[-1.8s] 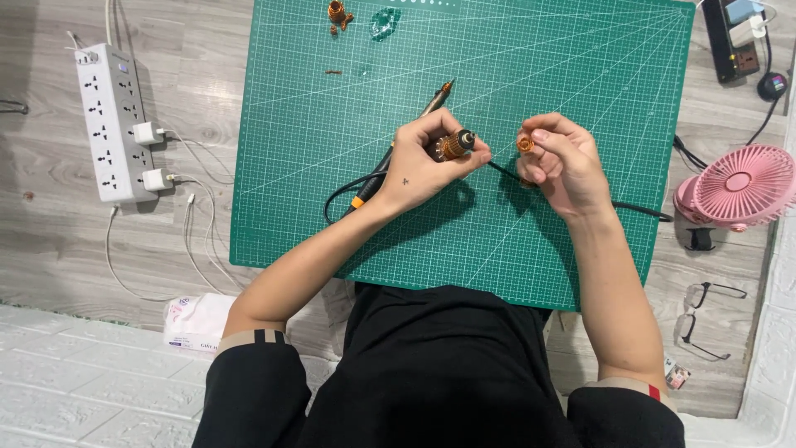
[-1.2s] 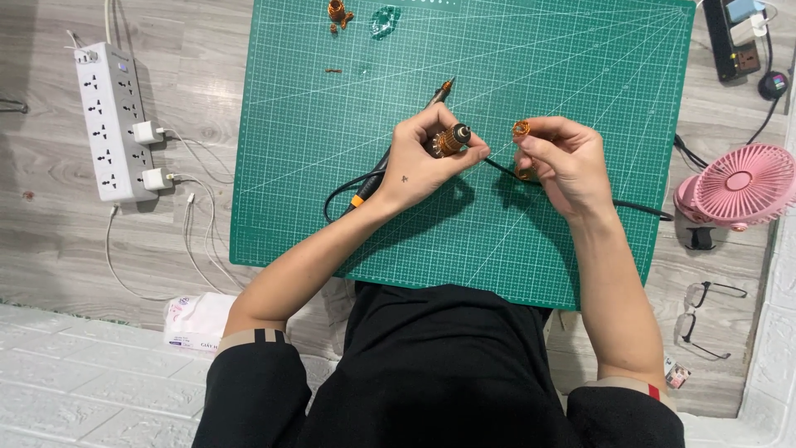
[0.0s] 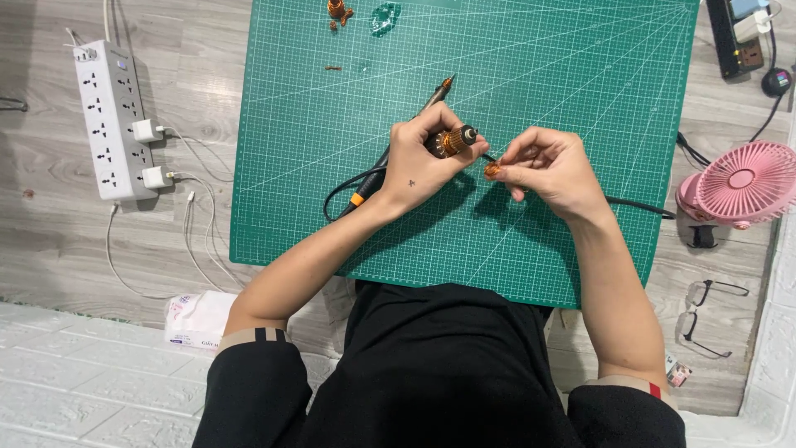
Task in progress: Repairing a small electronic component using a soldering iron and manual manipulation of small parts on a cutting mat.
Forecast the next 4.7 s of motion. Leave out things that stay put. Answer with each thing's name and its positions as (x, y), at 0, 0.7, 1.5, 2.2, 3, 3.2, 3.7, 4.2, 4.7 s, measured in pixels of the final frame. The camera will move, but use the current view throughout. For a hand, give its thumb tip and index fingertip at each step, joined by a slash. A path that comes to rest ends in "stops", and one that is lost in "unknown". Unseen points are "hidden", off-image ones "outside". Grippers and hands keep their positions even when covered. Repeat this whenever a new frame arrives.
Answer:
black and amber cylindrical tool: (451, 142) (443, 135) (453, 149) (435, 134) (458, 158) (452, 151) (443, 146) (449, 155) (462, 168)
small amber ring fitting: (493, 171) (495, 166) (492, 162) (498, 156) (494, 153) (493, 152) (496, 143) (503, 138) (513, 137)
left hand: (484, 142)/(466, 141) (480, 140)/(459, 137) (490, 152)/(469, 149) (477, 135)/(454, 134) (491, 154)/(473, 157) (485, 143)/(467, 149) (479, 131)/(459, 142) (478, 141)/(461, 154) (486, 158)/(472, 165)
right hand: (497, 175)/(505, 160) (512, 163)/(497, 153) (478, 167)/(483, 155) (488, 171)/(494, 136) (485, 150)/(489, 141) (487, 156)/(491, 136) (494, 149)/(502, 133) (500, 146)/(509, 128) (500, 149)/(510, 123)

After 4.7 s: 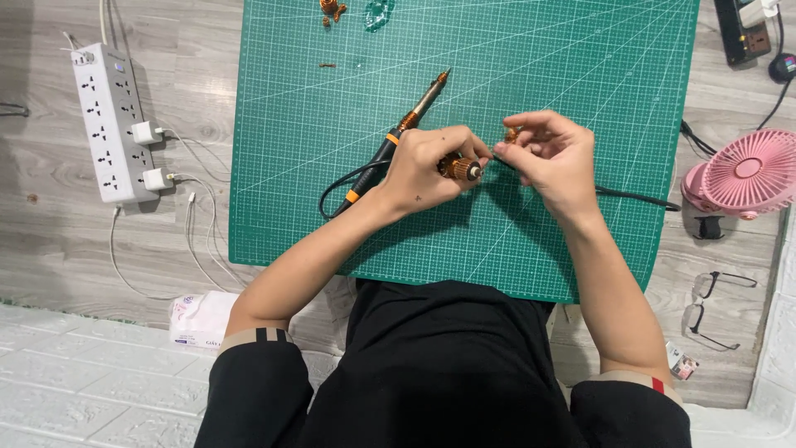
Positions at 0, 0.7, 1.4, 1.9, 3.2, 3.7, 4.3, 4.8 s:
black and amber cylindrical tool: (459, 168) (458, 164) (455, 157) (446, 150) (435, 156) (417, 138) (399, 126) (395, 122)
small amber ring fitting: (511, 134) (509, 130) (499, 138) (497, 164) (546, 111) (561, 114) (580, 118) (573, 111)
amber cap with spring: hidden (528, 172) (528, 172) (528, 172) (528, 172) (548, 192) (555, 178) (588, 173)
left hand: (483, 157)/(469, 165) (481, 152)/(467, 159) (474, 141)/(460, 150) (467, 131)/(452, 143) (461, 128)/(445, 150) (443, 108)/(429, 134) (434, 103)/(413, 119) (432, 96)/(408, 116)
right hand: (498, 147)/(508, 120) (505, 133)/(509, 118) (506, 138)/(493, 126) (505, 170)/(489, 157) (556, 109)/(555, 94) (518, 154)/(517, 134) (581, 118)/(584, 106) (579, 109)/(574, 99)

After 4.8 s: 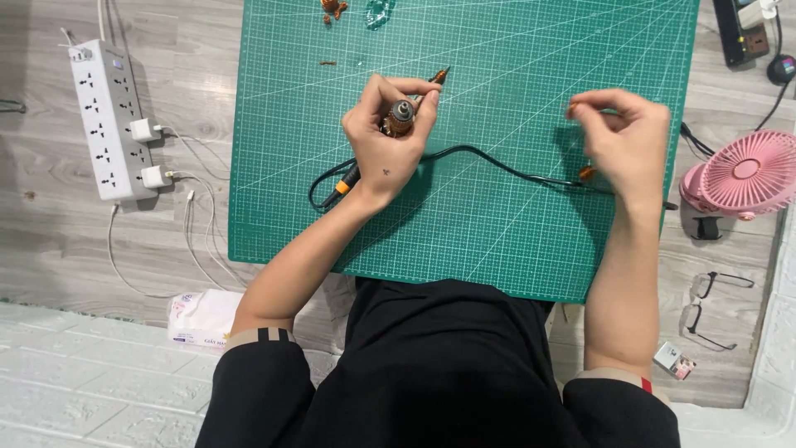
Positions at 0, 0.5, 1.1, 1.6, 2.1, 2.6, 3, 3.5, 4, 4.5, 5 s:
black and amber cylindrical tool: (398, 118) (384, 111) (368, 103) (374, 107) (335, 100) (291, 83) (348, 96) (447, 147) (443, 135) (468, 130) (482, 153)
small amber ring fitting: (572, 112) (577, 151) (638, 111) (686, 79) (613, 144) (639, 91) (596, 99) (575, 106) (549, 114) stops
amber cap with spring: (587, 172) (588, 178) (592, 164) (649, 158) (645, 154) (641, 149) (633, 147) (619, 145) stops
left hand: (435, 94)/(411, 112) (424, 87)/(397, 103) (407, 77)/(383, 95) (416, 83)/(389, 98) (378, 71)/(345, 88) (326, 42)/(303, 67) (391, 69)/(368, 87) (483, 140)/(462, 148) (478, 131)/(460, 136) (478, 135)/(485, 116) (493, 167)/(499, 134)
right hand: (578, 109)/(573, 100) (582, 151)/(576, 140) (655, 117)/(665, 101) (698, 75)/(700, 63) (620, 141)/(615, 136) (648, 91)/(643, 72) (599, 98)/(598, 91) (549, 135)/(515, 130) (520, 146)/(502, 135) (534, 156)/(510, 159) (525, 161)/(507, 164)

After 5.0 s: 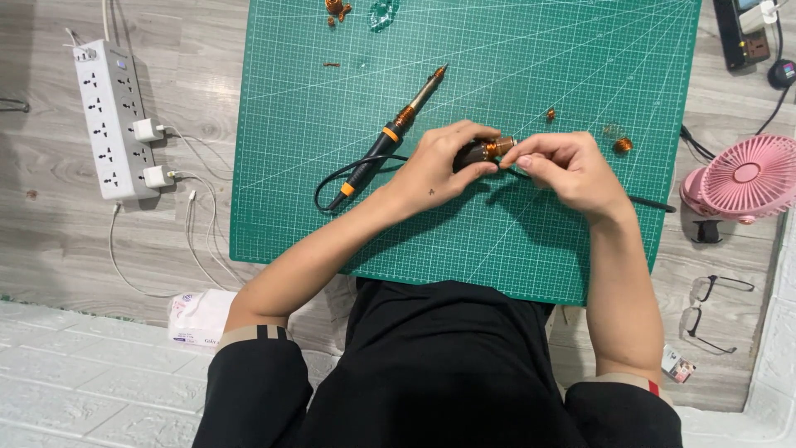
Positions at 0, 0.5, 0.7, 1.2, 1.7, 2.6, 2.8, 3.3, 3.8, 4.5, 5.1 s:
black and amber cylindrical tool: (481, 152) (486, 166) (492, 170) (486, 133) (491, 161) (496, 139) (498, 148) (507, 150) (489, 129) (489, 147) (503, 158)
left hand: (493, 166)/(499, 133) (471, 177)/(495, 151) (477, 176)/(509, 143) (483, 149)/(492, 120) (482, 173)/(502, 150) (480, 146)/(497, 122) (488, 150)/(505, 130) (494, 151)/(508, 126) (476, 139)/(488, 113) (472, 142)/(495, 122) (484, 144)/(505, 139)
right hand: (525, 160)/(507, 163) (521, 132)/(503, 130) (516, 132)/(510, 131) (505, 150)/(498, 150) (513, 135)/(518, 141) (505, 145)/(508, 154) (513, 132)/(519, 139) (516, 133)/(510, 133) (499, 156)/(490, 154) (517, 143)/(505, 144) (515, 124)/(513, 119)

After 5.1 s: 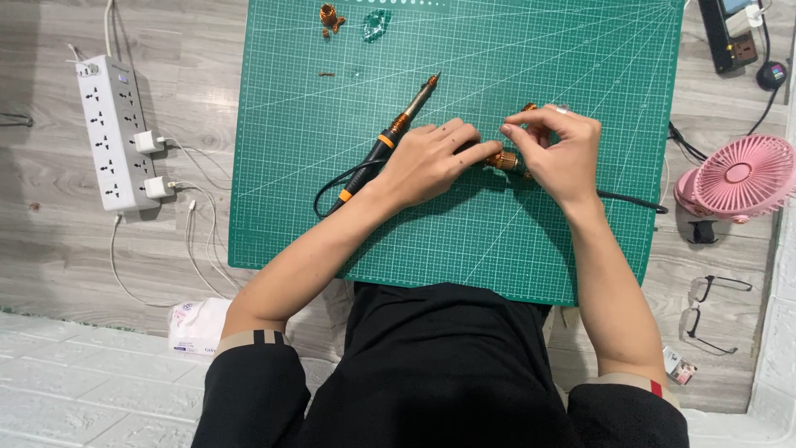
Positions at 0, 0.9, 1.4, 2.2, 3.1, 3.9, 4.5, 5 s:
black and amber cylindrical tool: (496, 159) (496, 139) (501, 143) (503, 143) (501, 145) (506, 148) (486, 152) (485, 142)
smartphone: hidden hidden hidden (645, 223) (646, 224) (642, 199) hidden hidden
left hand: (477, 146)/(498, 140) (484, 145)/(503, 128) (490, 148)/(506, 132) (493, 149)/(510, 131) (491, 152)/(507, 133) (497, 153)/(512, 137) (471, 157)/(483, 137) (470, 149)/(481, 125)
right hand: (507, 126)/(505, 121) (633, 218)/(645, 205) (607, 212)/(623, 202) (621, 236)/(678, 232) (626, 236)/(674, 234) (619, 227)/(653, 206) (666, 265)/(669, 252) (751, 92)/(728, 55)

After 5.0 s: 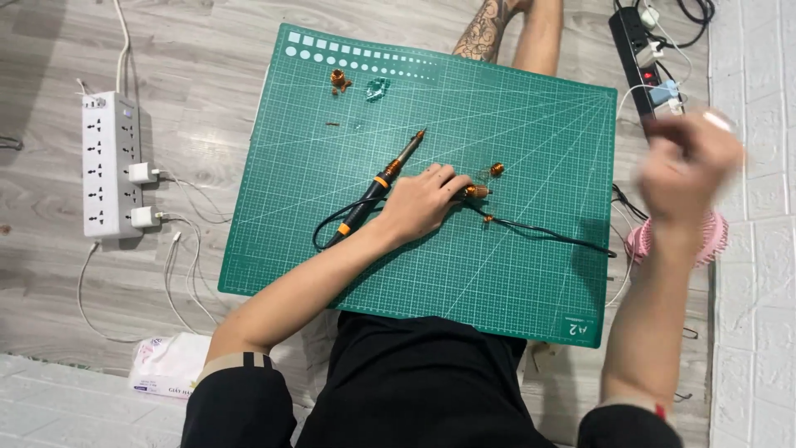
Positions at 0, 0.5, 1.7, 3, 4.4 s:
black and amber cylindrical tool: (469, 192) (463, 189) (457, 184) (458, 180) (482, 187)
left hand: (456, 198)/(465, 178) (444, 188)/(455, 173) (441, 184)/(455, 165) (444, 182)/(457, 163) (484, 201)/(489, 175)
right hand: (666, 149)/(646, 123) (412, 5)/(429, 10) (414, 21)/(419, 9) (416, 20)/(430, 12) (506, 199)/(503, 156)

